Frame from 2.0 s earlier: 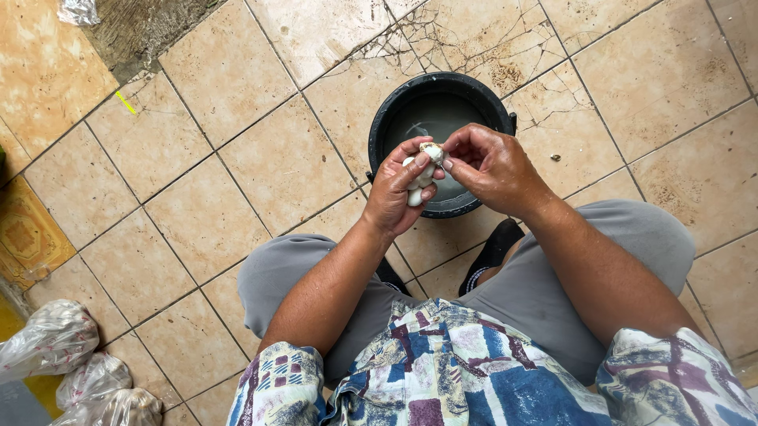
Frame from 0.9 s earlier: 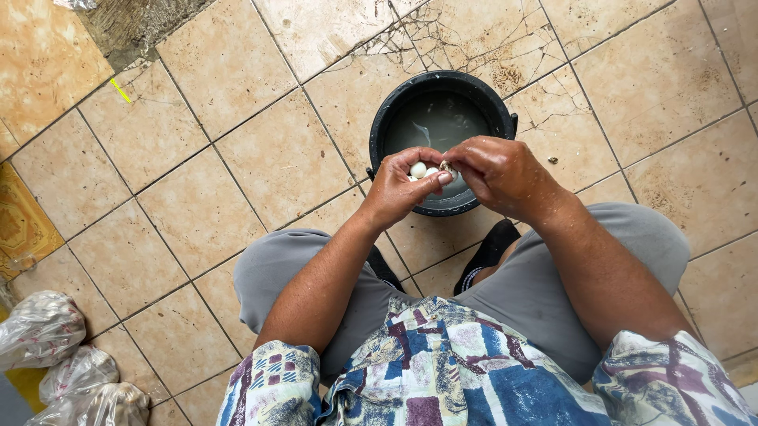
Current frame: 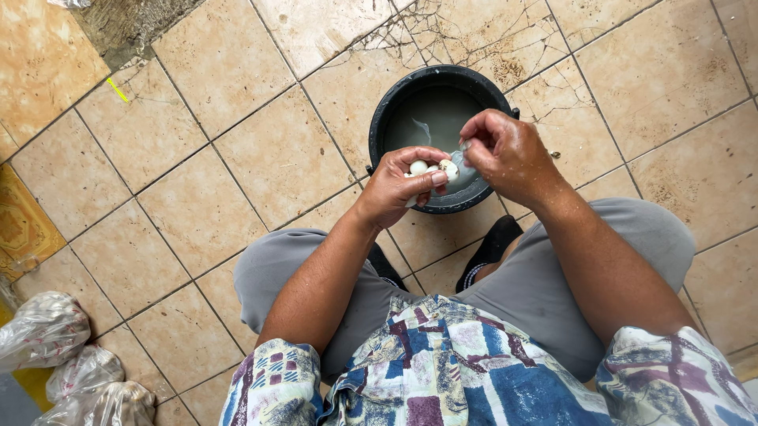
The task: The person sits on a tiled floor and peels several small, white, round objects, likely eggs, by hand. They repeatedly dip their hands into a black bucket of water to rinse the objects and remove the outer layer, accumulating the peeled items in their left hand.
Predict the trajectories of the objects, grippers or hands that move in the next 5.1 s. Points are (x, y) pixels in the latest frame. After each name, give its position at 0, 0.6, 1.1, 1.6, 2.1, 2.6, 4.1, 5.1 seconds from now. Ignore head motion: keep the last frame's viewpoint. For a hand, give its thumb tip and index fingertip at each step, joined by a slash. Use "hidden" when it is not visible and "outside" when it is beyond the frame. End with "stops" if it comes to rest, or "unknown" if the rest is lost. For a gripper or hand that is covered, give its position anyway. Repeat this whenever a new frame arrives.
small quail egg: (449, 169) (444, 155) (448, 149) (444, 150) (440, 158) (438, 160) (446, 160) (441, 152)
left hand: (445, 174)/(450, 160) (439, 163)/(441, 147) (442, 161)/(445, 139) (449, 165)/(449, 141) (449, 169)/(442, 147) (446, 170)/(436, 149) (453, 175)/(446, 152) (441, 158)/(451, 144)
right hand: (470, 143)/(466, 139) (460, 151)/(454, 146) (460, 145)/(459, 134) (484, 132)/(473, 131) (452, 156)/(445, 145) (449, 160)/(445, 150) (459, 154)/(459, 148) (472, 137)/(467, 127)

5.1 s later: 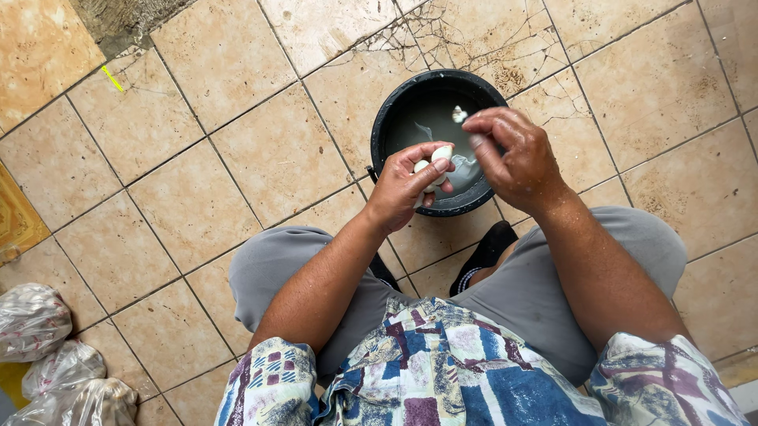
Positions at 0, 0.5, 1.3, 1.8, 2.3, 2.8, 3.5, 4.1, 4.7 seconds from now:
bunch of peeled white quail eggs: (424, 175) (428, 183) (345, 149) (366, 149) (377, 157) (387, 147) (382, 158) (396, 173) (392, 164)
small quail egg: (442, 155) (443, 160) (328, 132) (347, 139) hidden hidden hidden hidden hidden
left hand: (442, 161)/(452, 147) (443, 161)/(456, 156) (312, 121)/(335, 109) (327, 120)/(358, 111) (356, 129)/(376, 125) (368, 114)/(386, 113) (364, 128)/(381, 124) (379, 138)/(405, 137) (377, 134)/(397, 130)
right hand: (475, 141)/(470, 131) (463, 152)/(460, 149) (467, 145)/(453, 137) (440, 173)/(441, 174) (429, 171)/(427, 167) (429, 182)/(421, 171) (416, 185)/(413, 171) (415, 183)/(418, 181) (414, 185)/(417, 185)

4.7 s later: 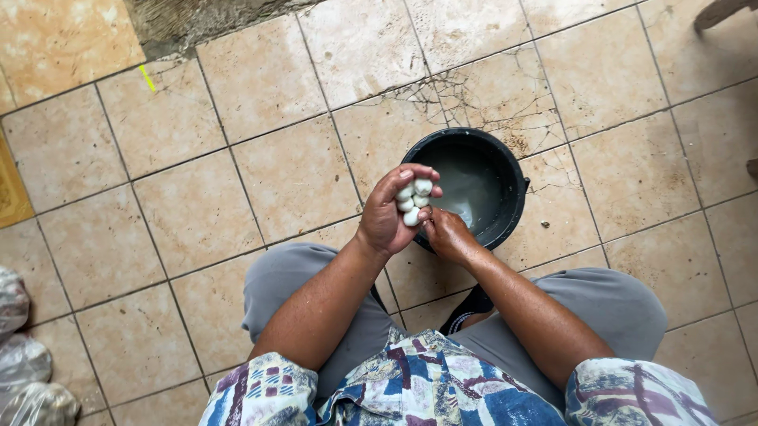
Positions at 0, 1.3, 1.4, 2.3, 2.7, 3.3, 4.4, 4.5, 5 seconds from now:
bunch of peeled white quail eggs: (413, 201) (425, 215) (424, 214) (425, 213) (422, 210) (430, 207) (437, 213) (437, 214) (432, 211)
small quail egg: (424, 217) (459, 195) (458, 196) (457, 197) (454, 198) (454, 192) (457, 200) stops
left hand: (405, 172)/(423, 172) (447, 199)/(454, 188) (447, 197)/(453, 188) (453, 199)/(459, 191) (450, 198)/(454, 194) (451, 203)/(455, 185) (458, 208)/(455, 190) stops
right hand: (418, 225)/(420, 225) (466, 202)/(469, 187) (463, 201)/(464, 188) (472, 194)/(460, 195) (471, 193)/(460, 194) (465, 199)/(465, 194) (471, 202)/(472, 195) stops

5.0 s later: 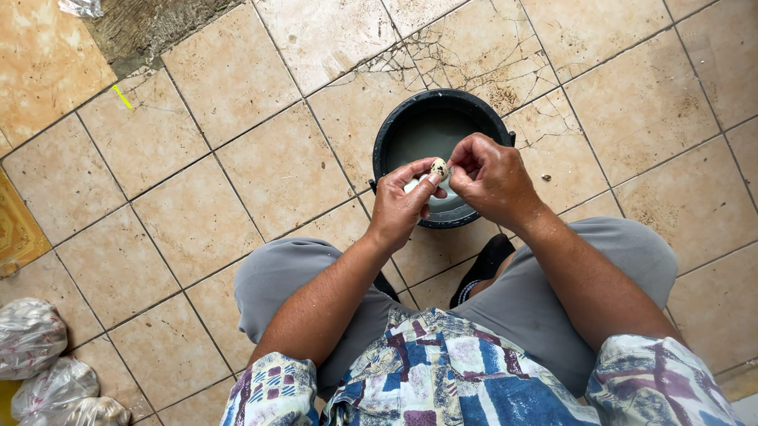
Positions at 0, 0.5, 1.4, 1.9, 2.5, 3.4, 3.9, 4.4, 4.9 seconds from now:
bunch of peeled white quail eggs: (417, 185) (420, 199) (423, 197) (414, 192) (420, 189) (420, 190) (421, 195) (421, 189) (426, 193)
left hand: (438, 176)/(441, 161) (427, 168)/(443, 152) (436, 176)/(449, 161) (430, 174)/(439, 156) (447, 180)/(439, 162) (450, 186)/(445, 166) (425, 169)/(438, 158) (436, 173)/(442, 160) (428, 163)/(443, 160)
right hand: (454, 170)/(457, 164) (468, 155)/(464, 148) (462, 157)/(458, 153) (471, 144)/(466, 142) (453, 167)/(451, 159) (457, 169)/(452, 162) (456, 171)/(455, 166) (450, 168)/(447, 166) (454, 161)/(455, 154)

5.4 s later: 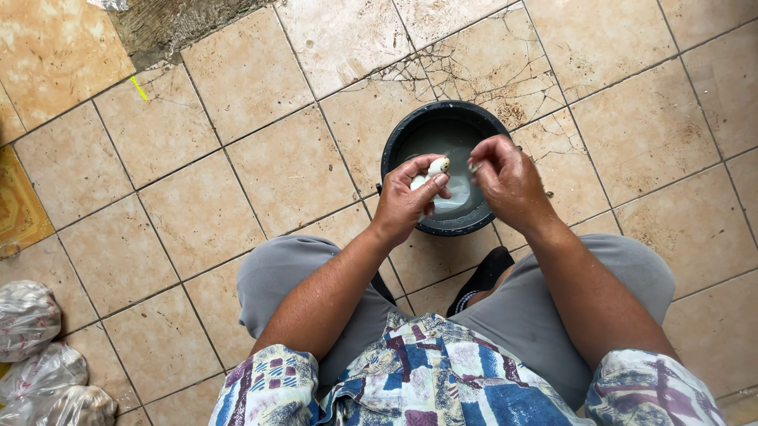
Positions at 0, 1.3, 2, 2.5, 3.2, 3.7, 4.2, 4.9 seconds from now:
bunch of peeled white quail eggs: (420, 183) (429, 197) (428, 196) (431, 201) (431, 200) (431, 200) (433, 198) (388, 174)
small quail egg: (438, 167) (433, 164) (438, 173) (442, 174) (440, 169) (447, 176) (448, 172) (379, 156)
left hand: (444, 178)/(447, 162) (429, 168)/(443, 160) (445, 180)/(453, 174) (435, 167)/(455, 180) (432, 166)/(451, 171) (431, 170)/(455, 158) (438, 171)/(454, 165) (358, 141)/(391, 142)
right hand: (477, 161)/(472, 159) (466, 167)/(461, 161) (453, 175)/(449, 167) (447, 181)/(446, 165) (448, 173)/(448, 163) (467, 168)/(460, 159) (468, 171)/(463, 163) (445, 174)/(444, 173)

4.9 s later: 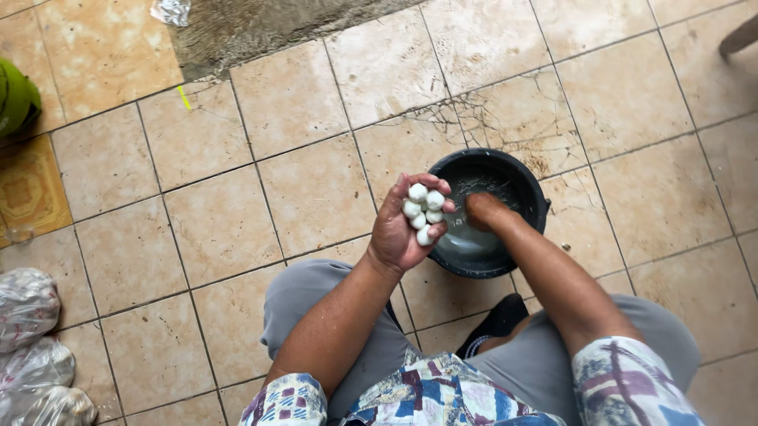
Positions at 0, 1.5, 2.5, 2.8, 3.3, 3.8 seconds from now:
bunch of peeled white quail eggs: (424, 211) (415, 209) (434, 207) (425, 200) (416, 195) (418, 201)
left hand: (399, 175)/(431, 181) (397, 180)/(415, 186) (423, 178)/(441, 178) (408, 167)/(428, 174) (403, 165)/(416, 169) (406, 173)/(417, 178)
right hand: (466, 214)/(464, 213) (487, 200)/(479, 193) (464, 213)/(474, 210) (460, 221)/(456, 206) (436, 247)/(435, 232) (434, 241)/(431, 232)

